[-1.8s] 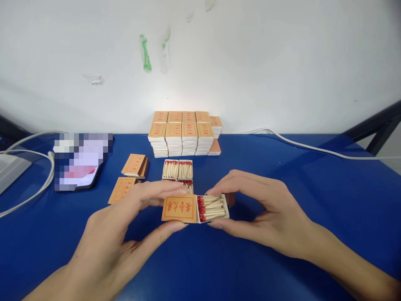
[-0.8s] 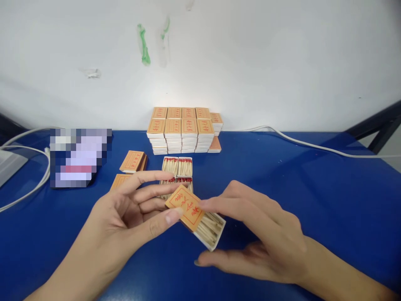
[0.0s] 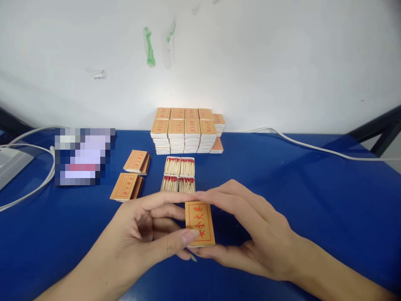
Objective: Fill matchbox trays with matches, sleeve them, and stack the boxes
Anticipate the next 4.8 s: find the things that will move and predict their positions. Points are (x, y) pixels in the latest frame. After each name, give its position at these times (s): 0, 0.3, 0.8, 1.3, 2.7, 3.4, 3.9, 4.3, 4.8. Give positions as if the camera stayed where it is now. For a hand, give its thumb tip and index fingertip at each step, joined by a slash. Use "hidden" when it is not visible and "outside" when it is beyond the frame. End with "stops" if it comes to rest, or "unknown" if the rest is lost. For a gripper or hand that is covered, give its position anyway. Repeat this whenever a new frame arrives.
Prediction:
orange matchbox sleeve: (200, 223) (203, 220) (203, 215) (208, 228) (205, 220) (202, 221) (200, 217) (202, 218) (230, 148)
left hand: (200, 232)/(204, 194) (207, 244)/(203, 190) (204, 236)/(203, 192) (203, 257)/(204, 205) (198, 236)/(203, 202) (198, 247)/(199, 199) (194, 238)/(195, 193) (195, 241)/(196, 195) (176, 208)/(182, 173)
right hand: (196, 254)/(198, 201) (197, 256)/(204, 201) (209, 231)/(206, 190) (208, 271)/(210, 204) (209, 249)/(202, 189) (207, 249)/(202, 201) (209, 237)/(206, 197) (207, 239)/(206, 202) (231, 158)/(232, 142)

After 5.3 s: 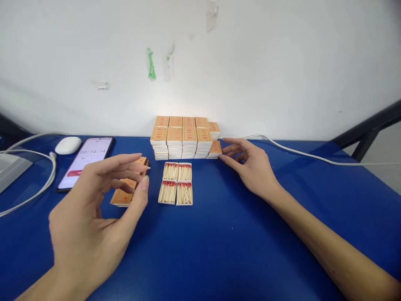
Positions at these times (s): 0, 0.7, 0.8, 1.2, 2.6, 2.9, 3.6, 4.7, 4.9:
orange matchbox sleeve: (140, 164) (140, 164) (140, 164) (136, 165) (177, 205) (180, 210) (187, 206) (195, 233) (196, 225)
white tray of matches: (185, 194) (185, 194) (185, 194) (184, 194) (202, 204) (203, 210) (204, 220) hidden hidden
left hand: (146, 177)/(137, 156) (146, 170)/(136, 155) (143, 168)/(133, 156) (141, 165)/(132, 157) (173, 213)/(174, 201) (178, 218)/(179, 201) (176, 199)/(174, 195) (189, 220)/(192, 208) (189, 218)/(196, 204)
right hand: (220, 155)/(221, 141) (224, 158)/(224, 144) (213, 175)/(208, 171) (196, 202)/(192, 205) (206, 214)/(203, 199) (207, 218)/(204, 202) (197, 253)/(199, 207) (187, 268)/(191, 214) (188, 246)/(193, 207)

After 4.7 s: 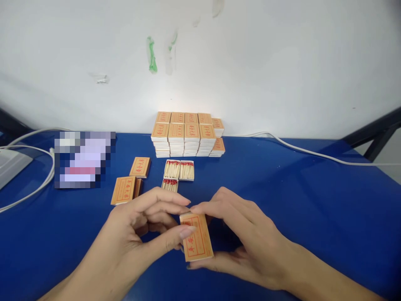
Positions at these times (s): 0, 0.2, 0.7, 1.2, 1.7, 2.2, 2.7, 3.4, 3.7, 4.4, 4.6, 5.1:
orange matchbox sleeve: (197, 237) (198, 228) (195, 216) (193, 216) (197, 217) (198, 223) (198, 223) (223, 146) (221, 142) stops
orange matchbox sleeve: (124, 190) (124, 190) (124, 190) (124, 190) (124, 190) (124, 190) (124, 190) (124, 190) (124, 190) (124, 190) (124, 190) (134, 190)
left hand: (191, 220)/(194, 209) (191, 219)/(199, 205) (193, 215)/(200, 196) (189, 216)/(194, 190) (195, 235)/(196, 191) (196, 240)/(197, 200) (198, 245)/(195, 200) (165, 210)/(150, 167) (165, 219)/(162, 191) (146, 183)/(126, 150) (146, 180)/(123, 159) (145, 187)/(139, 159)
right hand: (188, 272)/(193, 215) (189, 248)/(195, 207) (196, 231)/(193, 196) (202, 225)/(191, 193) (198, 227)/(194, 188) (198, 244)/(197, 204) (201, 252)/(202, 203) (223, 154)/(224, 140) (221, 151)/(225, 135) (223, 150)/(228, 147) (221, 151)/(228, 144) (204, 182)/(195, 171)

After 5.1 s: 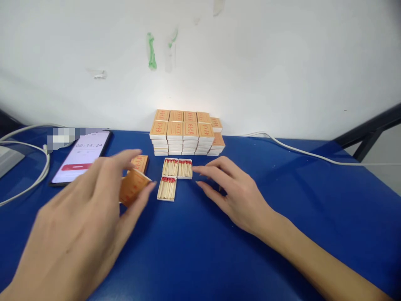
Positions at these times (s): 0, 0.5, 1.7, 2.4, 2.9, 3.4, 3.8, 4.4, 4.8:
orange matchbox sleeve: (133, 186) (184, 248) (175, 211) (180, 208) (175, 199) (178, 196) (187, 207) (203, 240) (199, 218)
white tray of matches: (185, 169) (194, 176) (203, 206) (208, 208) (204, 217) (197, 226) (196, 250) hidden hidden
left hand: (144, 184)/(137, 157) (193, 248)/(204, 225) (181, 215)/(180, 191) (183, 222)/(184, 189) (183, 207)/(178, 183) (182, 203)/(176, 172) (190, 212)/(195, 183) (206, 249)/(198, 196) (201, 237)/(199, 220)
right hand: (202, 181)/(194, 170) (206, 185)/(202, 184) (203, 216)/(199, 202) (208, 217)/(203, 202) (199, 223)/(200, 202) (183, 246)/(198, 194) (182, 282)/(200, 200) (188, 281)/(204, 215) (200, 239)/(202, 196)

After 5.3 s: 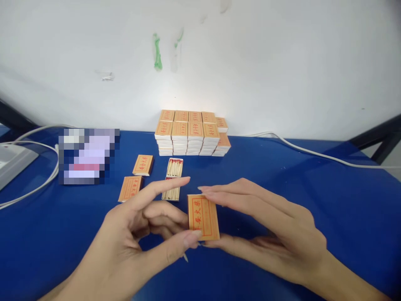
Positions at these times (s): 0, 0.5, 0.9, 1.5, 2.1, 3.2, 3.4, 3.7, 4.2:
orange matchbox sleeve: (204, 217) (234, 120) (225, 120) (221, 118) stops
orange matchbox sleeve: (143, 165) (143, 165) (143, 165) (143, 165) (141, 164) (175, 212) (174, 209) (172, 212) (178, 201)
white tray of matches: (171, 191) (171, 191) (171, 191) (171, 191) (171, 191) (208, 201) stops
left hand: (200, 227)/(189, 182) (160, 195)/(157, 174) (146, 184)/(134, 163) (142, 158)/(131, 152) (145, 168)/(153, 152) (174, 220)/(193, 186) (171, 212)/(190, 187) (177, 214)/(186, 202) (183, 209)/(190, 191)
right hand: (209, 241)/(206, 201) (230, 129)/(236, 113) (220, 128)/(228, 117) (223, 125)/(230, 116) (182, 211)/(170, 204) (204, 216)/(208, 187) (213, 208)/(204, 188) (211, 214)/(205, 188) (212, 211)/(207, 187)

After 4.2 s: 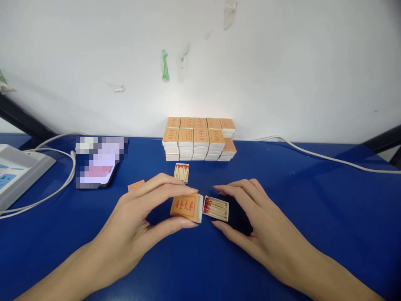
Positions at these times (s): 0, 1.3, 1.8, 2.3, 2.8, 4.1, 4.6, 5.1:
orange matchbox sleeve: (186, 207) (186, 207) (187, 214) (189, 211) (191, 202) (202, 213) (201, 219) (206, 227)
white tray of matches: (216, 208) (214, 216) (214, 217) (217, 219) (217, 217) (213, 247) (207, 261) (209, 265)
left hand: (191, 214)/(198, 197) (188, 215)/(200, 200) (189, 219)/(202, 205) (197, 224)/(205, 198) (203, 205)/(204, 209) (214, 225)/(211, 223) (211, 223)/(209, 229) (217, 240)/(216, 234)
right hand: (219, 217)/(214, 192) (221, 222)/(212, 208) (222, 223)/(212, 207) (224, 223)/(215, 207) (220, 222)/(218, 205) (202, 232)/(201, 223) (203, 276)/(206, 190) (207, 268)/(200, 211)

